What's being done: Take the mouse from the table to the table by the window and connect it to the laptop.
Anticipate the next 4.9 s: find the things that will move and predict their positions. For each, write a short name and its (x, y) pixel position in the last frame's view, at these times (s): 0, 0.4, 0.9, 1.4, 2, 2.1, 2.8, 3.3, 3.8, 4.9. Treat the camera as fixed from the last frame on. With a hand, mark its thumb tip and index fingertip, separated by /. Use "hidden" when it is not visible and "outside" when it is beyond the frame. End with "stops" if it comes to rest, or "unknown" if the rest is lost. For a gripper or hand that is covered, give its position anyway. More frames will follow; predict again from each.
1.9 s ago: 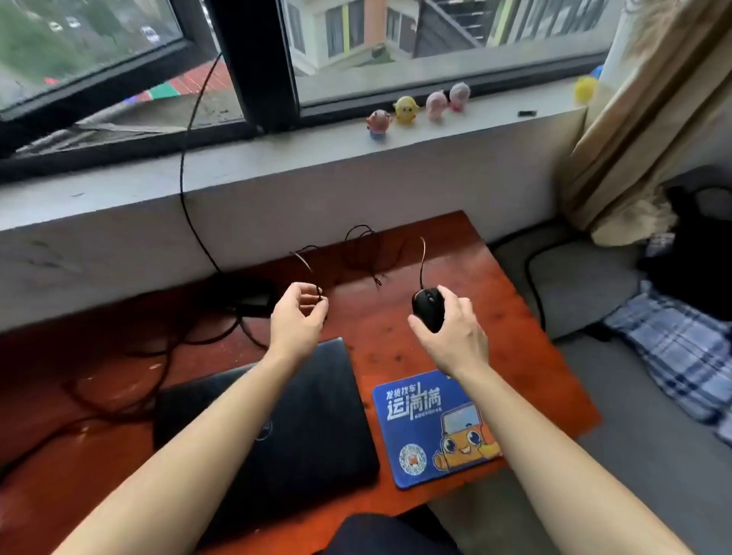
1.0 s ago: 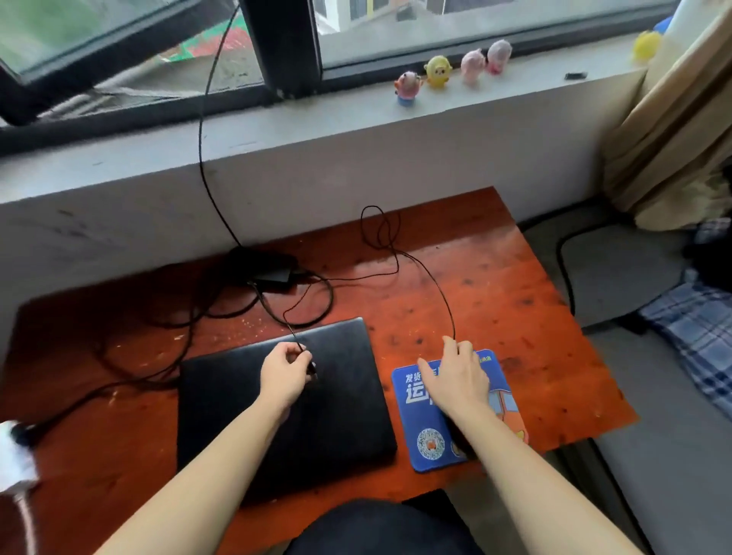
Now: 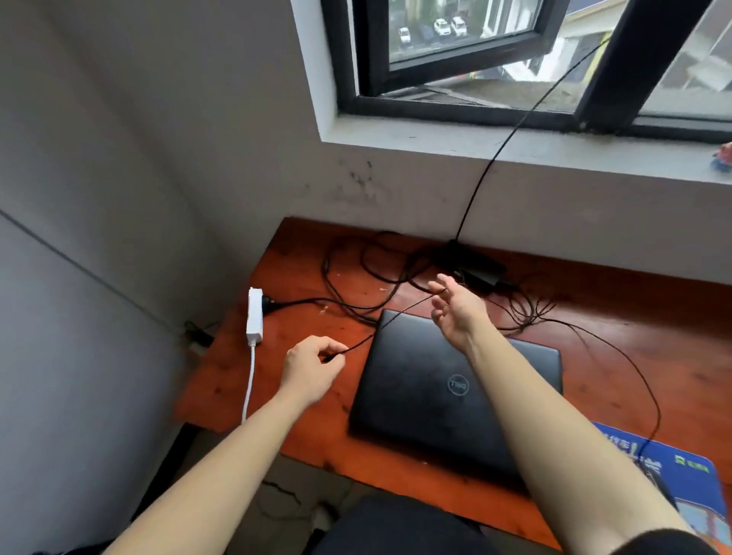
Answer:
left hand: (342, 357)/(346, 351) (313, 347)/(316, 346) (326, 343)/(326, 340) (333, 351)/(323, 351) (336, 370)/(341, 360) (338, 368)/(342, 360) (347, 367)/(355, 362) (348, 370)/(355, 363) (352, 363)/(358, 360) (312, 328)/(309, 318)
right hand: (444, 280)/(435, 279) (420, 268)/(435, 251) (396, 276)/(393, 269) (391, 313)/(406, 301) (382, 383)/(390, 365) (382, 381)/(390, 363) (383, 380)/(391, 361) (382, 381)/(391, 361) (382, 380)/(391, 361) (369, 360)/(383, 340)

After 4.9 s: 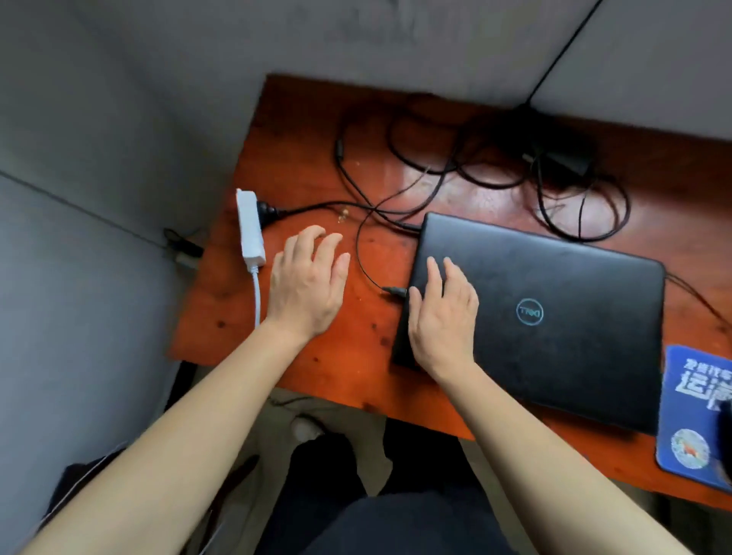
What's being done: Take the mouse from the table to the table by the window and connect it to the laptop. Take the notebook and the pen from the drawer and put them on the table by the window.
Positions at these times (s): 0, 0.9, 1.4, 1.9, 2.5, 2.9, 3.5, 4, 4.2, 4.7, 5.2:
right hand: (417, 289)/(435, 262) outside unknown

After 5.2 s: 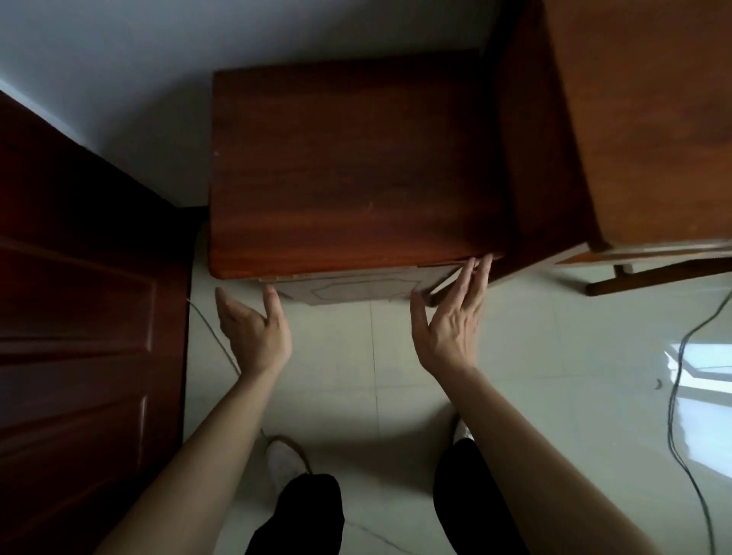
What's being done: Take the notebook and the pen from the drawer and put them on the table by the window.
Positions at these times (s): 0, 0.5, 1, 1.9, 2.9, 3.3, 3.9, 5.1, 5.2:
wooden cabinet drawer: (357, 278) (359, 271) (361, 275) (364, 325) (366, 328) (364, 308) (369, 342) (367, 331) (367, 331)
gray ring-bound notebook: hidden hidden hidden (373, 294) (378, 297) (390, 371) (367, 252) (378, 206) (378, 206)
left hand: (268, 288)/(216, 291) (282, 288)/(247, 272) (274, 301)/(262, 289) (239, 363)/(235, 337) (323, 358)/(302, 350) (292, 373)/(296, 364) (316, 366)/(301, 345) (323, 364)/(309, 350) (323, 361)/(308, 350)
right hand: (416, 292)/(475, 259) (432, 292)/(474, 261) (433, 293)/(471, 269) (496, 365)/(498, 317) (452, 293)/(436, 306) (462, 332)/(445, 355) (460, 261)/(427, 273) (395, 328)/(402, 313) (397, 325)/(399, 316)

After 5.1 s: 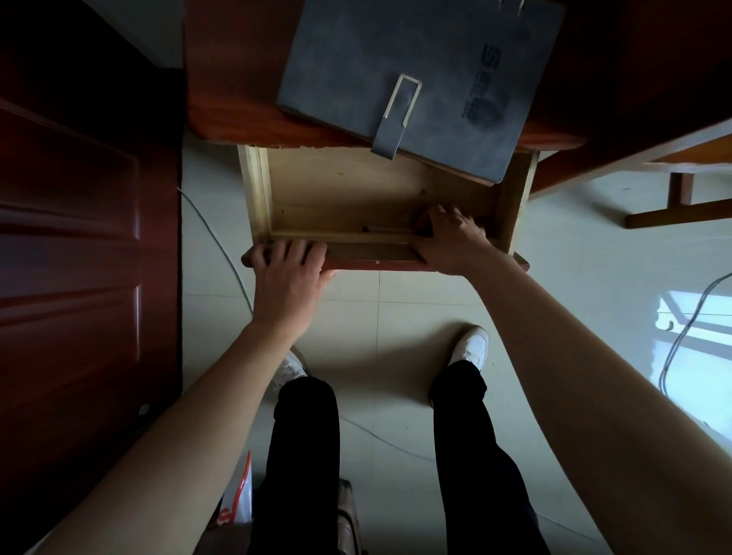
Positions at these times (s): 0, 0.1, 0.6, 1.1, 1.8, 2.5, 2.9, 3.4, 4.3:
wooden cabinet drawer: (383, 238) (383, 238) (384, 234) (386, 225) (377, 169) (361, 159) (361, 159) hidden hidden
gray ring-bound notebook: (420, 71) (420, 71) (420, 71) (420, 71) (420, 71) (420, 71) (418, 73) (371, 189) (435, 249)
black and white pen: (400, 230) (401, 231) (431, 215) (432, 294) (477, 202) (420, 221) (445, 216) (519, 203) outside
left hand: (329, 270)/(314, 254) (330, 267)/(312, 253) (331, 264)/(308, 253) (332, 251)/(303, 239) (340, 170)/(228, 139) (305, 150)/(246, 84) (223, 146)/(234, 84) (294, 83)/(294, 97) (309, 87)/(378, 178)
right hand: (415, 238)/(424, 222) (418, 235)/(421, 226) (451, 229)/(454, 227) (434, 305)/(423, 323) (472, 184)/(473, 173) (389, 215)/(401, 194) (435, 158)/(441, 174) (466, 204)/(501, 222) outside/(596, 220)

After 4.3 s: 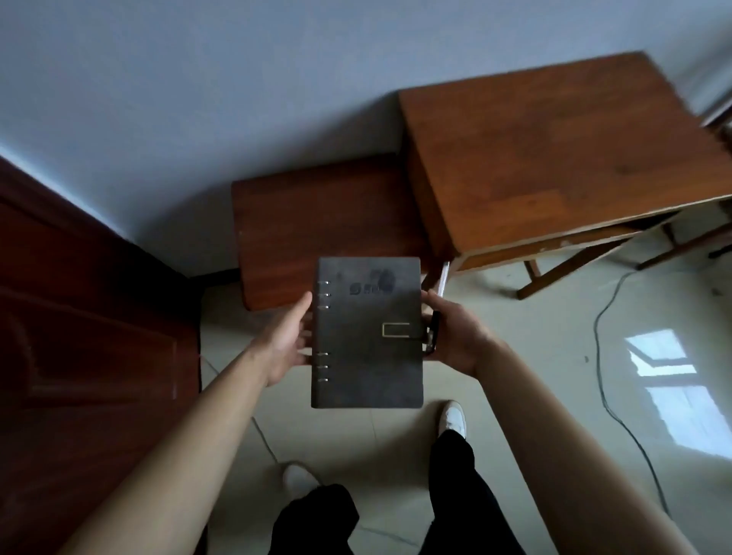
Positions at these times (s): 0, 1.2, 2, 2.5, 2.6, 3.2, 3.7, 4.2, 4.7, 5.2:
gray ring-bound notebook: (367, 332) outside outside outside outside outside outside outside outside outside
black and white pen: (438, 307) outside outside outside outside outside outside outside outside outside
left hand: (314, 295)/(335, 311) outside outside outside outside outside outside outside outside outside
right hand: (419, 292)/(398, 305) outside outside outside outside outside outside outside outside outside

